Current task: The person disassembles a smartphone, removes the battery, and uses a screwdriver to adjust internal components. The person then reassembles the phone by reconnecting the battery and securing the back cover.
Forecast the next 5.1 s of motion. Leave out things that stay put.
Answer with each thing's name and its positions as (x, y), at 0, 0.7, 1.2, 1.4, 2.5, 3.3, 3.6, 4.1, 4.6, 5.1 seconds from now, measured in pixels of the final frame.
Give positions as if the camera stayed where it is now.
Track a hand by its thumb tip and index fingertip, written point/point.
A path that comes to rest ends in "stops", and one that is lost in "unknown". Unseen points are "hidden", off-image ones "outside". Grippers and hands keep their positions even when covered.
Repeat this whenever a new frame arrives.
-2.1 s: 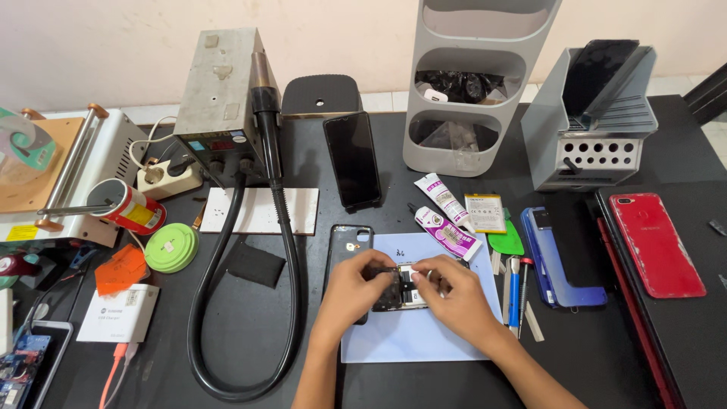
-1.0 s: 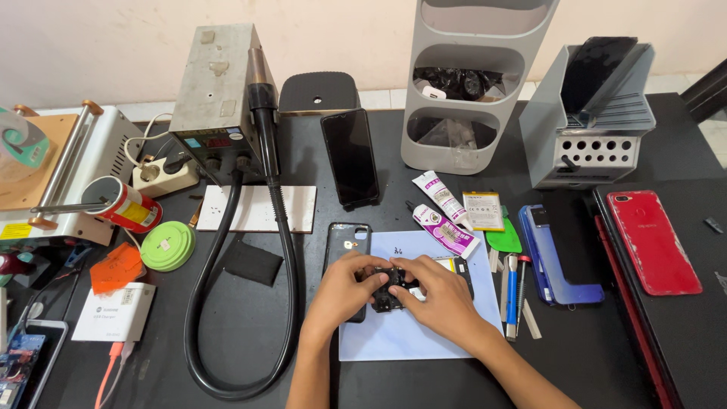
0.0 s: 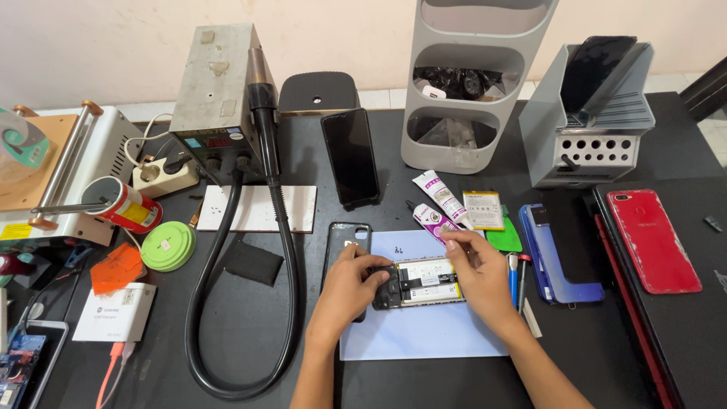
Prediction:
precision screwdriver with red cap: (523, 286) (523, 286) (523, 286) (523, 286) (523, 286) (522, 279) (521, 256) (471, 239) (476, 240) (472, 245)
left hand: (387, 275)/(387, 261) (382, 270)/(383, 259) (379, 287)/(379, 256) (379, 287)/(378, 257) (382, 265)/(383, 262) (381, 254)/(379, 248) (377, 254)/(377, 248) (380, 246)/(387, 234) (383, 243)/(386, 240) (391, 245)/(387, 247)
right hand: (449, 246)/(442, 238) (396, 301)/(394, 265) (393, 304)/(392, 266) (392, 304)/(393, 267) (420, 273)/(420, 257) (509, 260)/(528, 257) (519, 240)/(526, 234) (473, 237)/(489, 223) (479, 239)/(502, 221) (480, 240)/(506, 218)

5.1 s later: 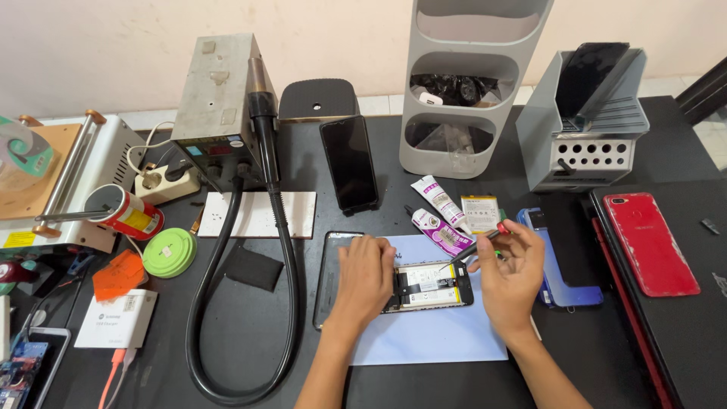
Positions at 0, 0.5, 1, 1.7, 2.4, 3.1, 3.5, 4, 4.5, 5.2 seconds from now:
precision screwdriver with red cap: (473, 249) (461, 253) (461, 255) (461, 256) (461, 261) (460, 259) (458, 255) (482, 241) stops
left hand: (392, 250)/(387, 252) (425, 273)/(422, 268) (423, 272)/(419, 268) (422, 271)/(418, 268) (420, 271)/(417, 268) (422, 274)/(419, 271) (419, 273)/(416, 268) (439, 290)/(432, 263) (447, 311)/(440, 279) (447, 306)/(436, 275)
right hand: (481, 244)/(506, 222) (469, 253)/(496, 232) (476, 253)/(500, 235) (472, 260)/(494, 239) (473, 264)/(499, 247) (472, 262)/(496, 244) (453, 266)/(489, 239) (473, 249)/(514, 214) (470, 249)/(498, 213) (469, 247)/(502, 210)

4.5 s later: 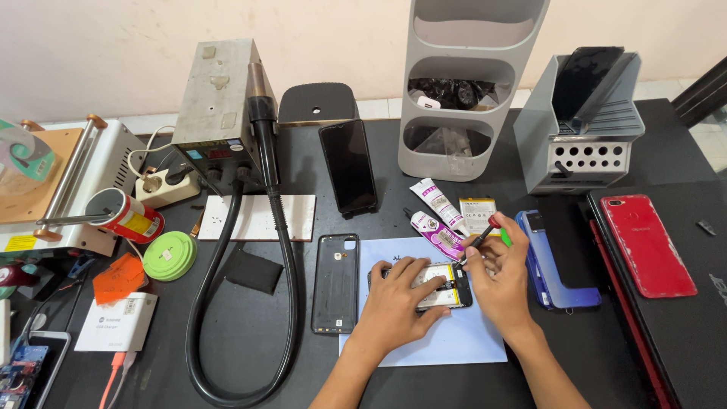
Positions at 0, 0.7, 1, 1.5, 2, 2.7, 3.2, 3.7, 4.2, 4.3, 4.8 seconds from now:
left hand: (448, 314)/(440, 282) (447, 309)/(437, 278) (466, 318)/(464, 290) (461, 315)/(461, 291) stops
right hand: (470, 251)/(498, 216) (469, 250)/(502, 213) (475, 244)/(514, 209) (477, 240)/(518, 210) (471, 244)/(506, 212) (473, 243)/(509, 211) (471, 242)/(507, 211) (470, 241)/(508, 212) (473, 239)/(511, 211) (474, 238)/(511, 211) (465, 245)/(502, 211)

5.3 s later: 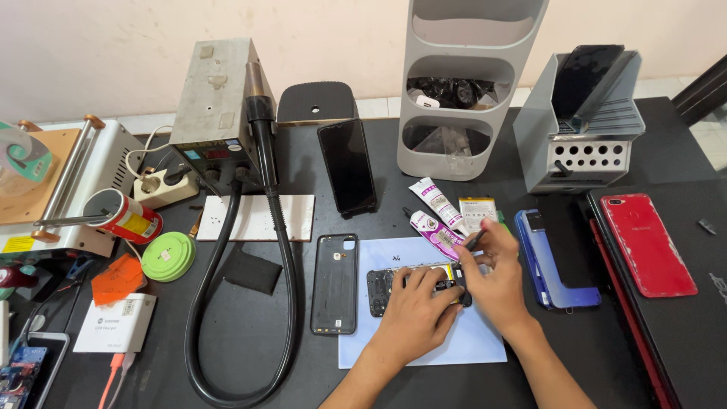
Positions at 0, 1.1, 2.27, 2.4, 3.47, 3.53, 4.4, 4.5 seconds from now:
left hand: (459, 310)/(458, 293) (454, 302)/(451, 283) (422, 277)/(423, 268) (426, 279)/(427, 269) (440, 282)/(436, 275) stops
right hand: (458, 252)/(488, 221) (472, 240)/(508, 209) (451, 252)/(485, 217) (451, 252)/(485, 216) (462, 247)/(496, 214) (463, 247)/(497, 214) (460, 255)/(500, 219) (459, 257)/(499, 222)

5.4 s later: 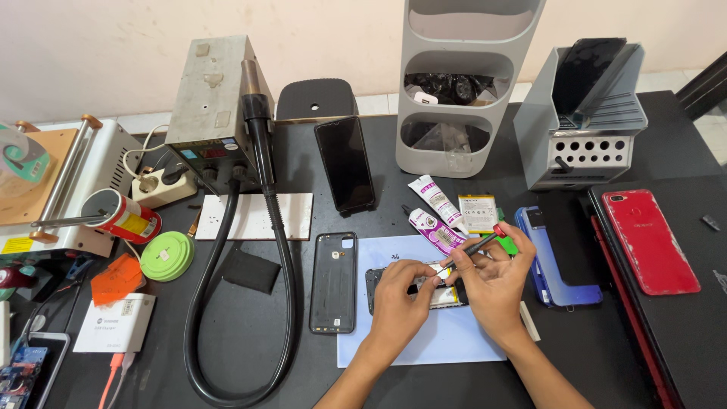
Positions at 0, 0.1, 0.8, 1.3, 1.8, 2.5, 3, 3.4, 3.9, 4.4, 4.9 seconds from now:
precision screwdriver with red cap: (469, 251) (469, 251) (483, 239) (477, 241) (472, 242) (470, 242) (474, 241) (484, 241) (488, 242) (489, 241) (484, 245)
left hand: (435, 280)/(431, 275) (435, 280)/(431, 275) (446, 298)/(448, 279) (460, 305)/(459, 286) stops
right hand: (457, 255)/(498, 224) (457, 256)/(497, 223) (473, 241)/(509, 212) (465, 245)/(496, 215) (461, 250)/(487, 222) (460, 250)/(484, 222) (463, 248)/(487, 220) (480, 240)/(506, 213) (485, 241)/(510, 215) (486, 241)/(512, 215) (480, 246)/(506, 220)

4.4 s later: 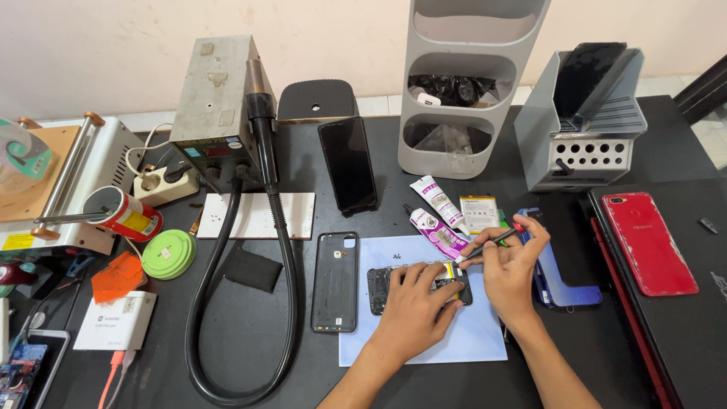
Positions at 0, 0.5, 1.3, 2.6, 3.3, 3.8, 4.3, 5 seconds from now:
precision screwdriver with red cap: (488, 243) (484, 247) (480, 241) (460, 251) (480, 243) (474, 247) (469, 247) (484, 243)
left hand: (460, 306)/(459, 287) (460, 307)/(459, 288) (456, 305)/(457, 287) (429, 278)/(426, 273) (461, 308)/(456, 285) stops
right hand: (486, 243)/(512, 217) (480, 249)/(506, 222) (478, 247)/(504, 213) (453, 257)/(488, 222) (472, 248)/(503, 223) (467, 252)/(491, 227) (460, 256)/(481, 226) (477, 247)/(507, 218)

